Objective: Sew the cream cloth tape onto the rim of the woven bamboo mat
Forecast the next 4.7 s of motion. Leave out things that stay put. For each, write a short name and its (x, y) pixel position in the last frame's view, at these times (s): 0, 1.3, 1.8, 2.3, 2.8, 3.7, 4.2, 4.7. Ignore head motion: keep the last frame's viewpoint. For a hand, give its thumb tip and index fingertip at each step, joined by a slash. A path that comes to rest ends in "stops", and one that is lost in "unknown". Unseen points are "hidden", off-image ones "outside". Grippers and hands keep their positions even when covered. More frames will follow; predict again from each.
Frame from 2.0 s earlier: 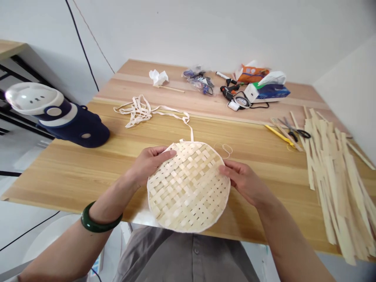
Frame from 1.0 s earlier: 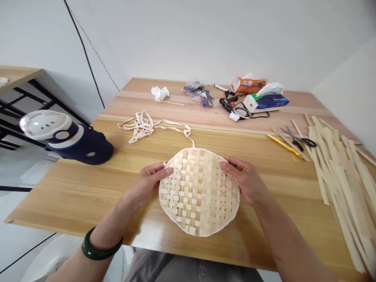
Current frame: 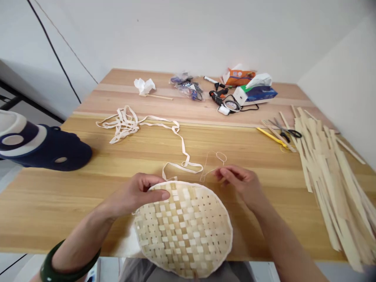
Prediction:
round woven bamboo mat with cream tape edging: (183, 229) (128, 190) (163, 206) (198, 197) (196, 198) (198, 200) (191, 196) (191, 196)
needle with thin cream thread: (219, 162) (212, 178) (223, 144) (218, 141) stops
left hand: (172, 195)/(172, 200) (109, 173)/(112, 163) (148, 173)/(151, 174) (184, 159)/(188, 165) (182, 167)/(186, 166) (181, 165)/(181, 169) unknown
right hand: (222, 170)/(215, 176) (210, 176)/(209, 180) (222, 124)/(223, 124) (200, 154)/(197, 158) (199, 159)/(197, 162) (205, 162)/(203, 163) unknown

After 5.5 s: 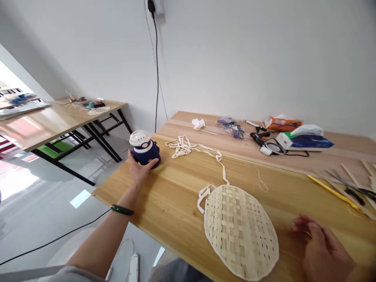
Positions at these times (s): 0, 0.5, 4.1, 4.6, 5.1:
navy and white flip-lid water bottle: (145, 151) (150, 151) hidden (237, 207) (222, 205)
left hand: (156, 160)/(134, 150) (162, 158)/(145, 151) unknown
right hand: (311, 222)/(304, 220) (264, 208)/(263, 191) unknown

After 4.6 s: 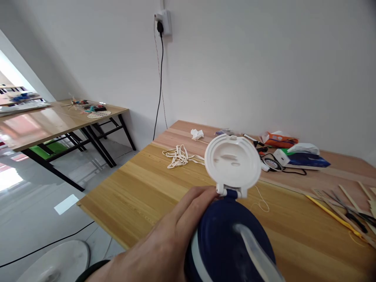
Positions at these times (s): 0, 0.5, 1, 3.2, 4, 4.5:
round woven bamboo mat with cream tape edging: hidden (253, 252) (253, 252) (240, 250) (256, 223) (247, 208)
navy and white flip-lid water bottle: (232, 235) (217, 228) (206, 225) (139, 159) stops
left hand: outside/(214, 190) (192, 200)/(211, 190) (182, 182)/(198, 173) unknown

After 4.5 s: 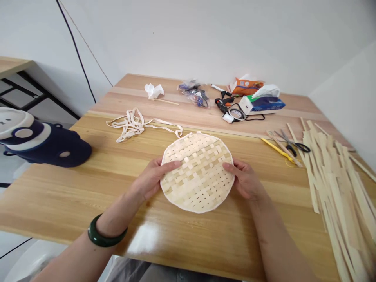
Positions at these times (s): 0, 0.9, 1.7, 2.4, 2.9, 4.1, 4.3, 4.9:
round woven bamboo mat with cream tape edging: (197, 172) (195, 166) (198, 153) (190, 157) (181, 202) (181, 203) (181, 203) (186, 204)
left hand: (183, 164)/(185, 163) (176, 169)/(180, 162) (187, 180)/(191, 175) (180, 181)/(179, 163) (181, 213)/(179, 182) (177, 220)/(168, 180) (177, 219)/(168, 180) (181, 225)/(186, 202)
right hand: (223, 166)/(219, 164) (220, 168)/(216, 168) (222, 165)/(220, 162) (214, 167)/(212, 162) (215, 216)/(211, 210) (172, 209)/(167, 209) (173, 208)/(169, 214) (174, 200)/(170, 204)

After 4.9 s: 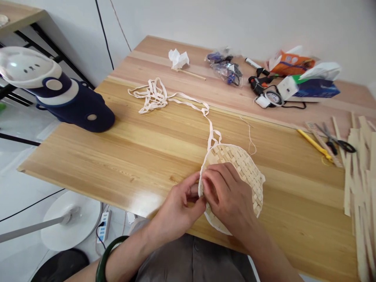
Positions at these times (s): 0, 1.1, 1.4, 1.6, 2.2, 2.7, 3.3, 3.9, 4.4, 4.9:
round woven bamboo mat with cream tape edging: (233, 184) (207, 182) (205, 179) (205, 179) (206, 178) (208, 178) (208, 180) (209, 180) (206, 180) (205, 180)
black-handled scissors: (334, 142) hidden hidden hidden (207, 182) (209, 185) (204, 193) (196, 188) (193, 188) (191, 188)
left hand: (213, 203)/(219, 182) (179, 176)/(176, 159) (176, 177)/(176, 159) (177, 175)/(177, 158) (173, 169)/(178, 164) (172, 169)/(176, 172) (171, 175)/(172, 175) (172, 175)/(173, 176) (169, 174)/(169, 173) (169, 177)/(172, 176)

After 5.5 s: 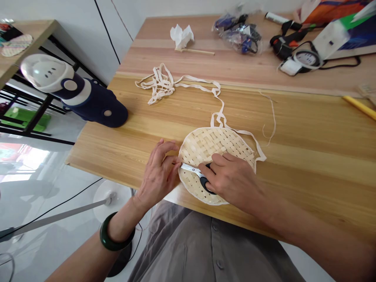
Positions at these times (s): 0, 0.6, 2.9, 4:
round woven bamboo mat with cream tape edging: (217, 164) (220, 166) (221, 167) (221, 156)
black-handled scissors: (200, 173) (199, 173) (373, 130) outside
left hand: (180, 163)/(183, 163) (180, 164)/(184, 164) (193, 151)/(195, 144) (207, 131)/(206, 130)
right hand: (210, 172)/(205, 171) (207, 171)/(205, 171) (336, 110)/(334, 113) (247, 118)/(242, 116)

